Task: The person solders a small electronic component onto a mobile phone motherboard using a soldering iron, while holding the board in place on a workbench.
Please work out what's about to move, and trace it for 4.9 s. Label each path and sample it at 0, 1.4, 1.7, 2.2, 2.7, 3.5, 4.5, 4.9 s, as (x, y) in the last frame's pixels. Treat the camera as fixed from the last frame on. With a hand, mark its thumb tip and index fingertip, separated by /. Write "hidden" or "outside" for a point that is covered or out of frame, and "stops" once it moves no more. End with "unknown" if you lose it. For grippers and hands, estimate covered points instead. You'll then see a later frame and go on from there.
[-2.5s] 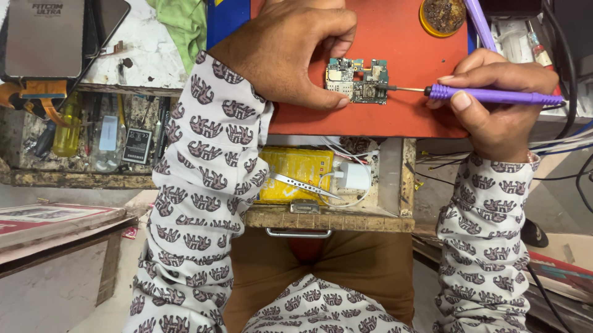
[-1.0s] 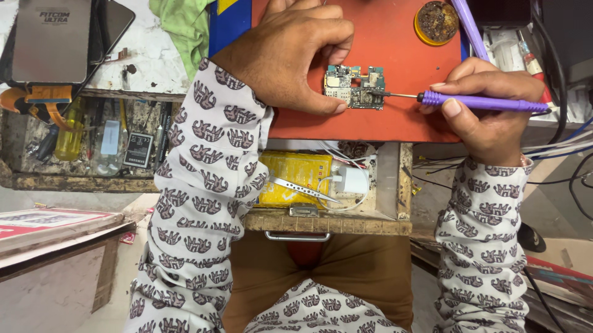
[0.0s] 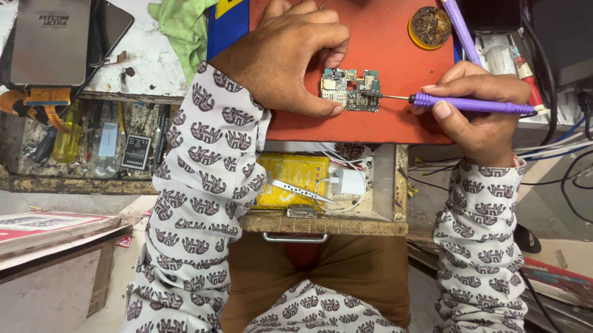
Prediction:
left hand: (332, 110)/(322, 65) (334, 111)/(323, 66) (334, 109)/(323, 63) (339, 110)/(329, 65) (342, 109)/(334, 64) (346, 104)/(336, 60) (321, 103)/(311, 69) (321, 104)/(311, 71)
right hand: (432, 101)/(429, 89) (432, 102)/(428, 89) (432, 101)/(428, 93) (434, 103)/(428, 90) (444, 107)/(440, 89) (440, 103)/(434, 89) (442, 109)/(439, 90) (440, 112)/(437, 96)

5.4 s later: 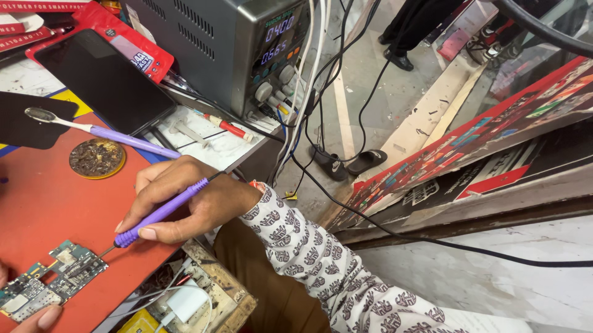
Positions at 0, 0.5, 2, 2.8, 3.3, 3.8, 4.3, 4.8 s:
purple soldering iron: (148, 222) (149, 213) (172, 209) (171, 208) (160, 202) (168, 197) (160, 197) (161, 184)
left hand: (108, 267)/(61, 261) (111, 265)/(65, 258) (82, 300)/(17, 295) (81, 301)/(15, 293) (86, 287)/(40, 265) (95, 275)/(54, 253) (92, 278)/(30, 266) (78, 273)/(15, 262)
right hand: (147, 239)/(132, 232) (147, 232)/(132, 227) (160, 222)/(144, 212) (160, 222)/(142, 212) (157, 217)/(137, 209) (165, 211)/(148, 207) (159, 211)/(143, 205) (151, 195)/(136, 189)

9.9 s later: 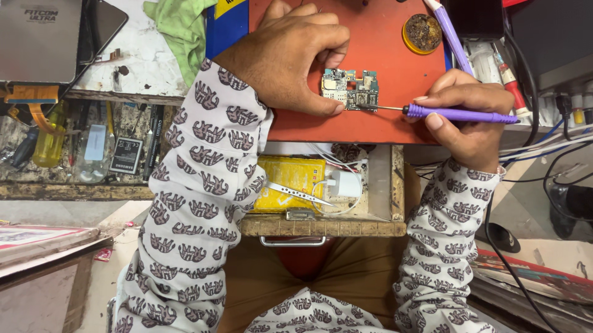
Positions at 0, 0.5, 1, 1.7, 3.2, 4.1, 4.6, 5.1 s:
purple soldering iron: (445, 114) (445, 113) (444, 114) (445, 116) (458, 118) (425, 105) (425, 129) (423, 118)
left hand: (335, 111)/(324, 68) (334, 110)/(323, 67) (334, 111)/(323, 68) (334, 111)/(324, 69) (350, 113)/(338, 72) (328, 105)/(318, 63) (329, 124)/(320, 85) (323, 114)/(313, 72)
right hand: (427, 113)/(424, 102) (429, 113)/(426, 100) (428, 114)/(424, 105) (427, 115)/(423, 105) (443, 123)/(440, 106) (409, 107)/(402, 94) (409, 131)/(404, 119) (405, 118)/(402, 105)

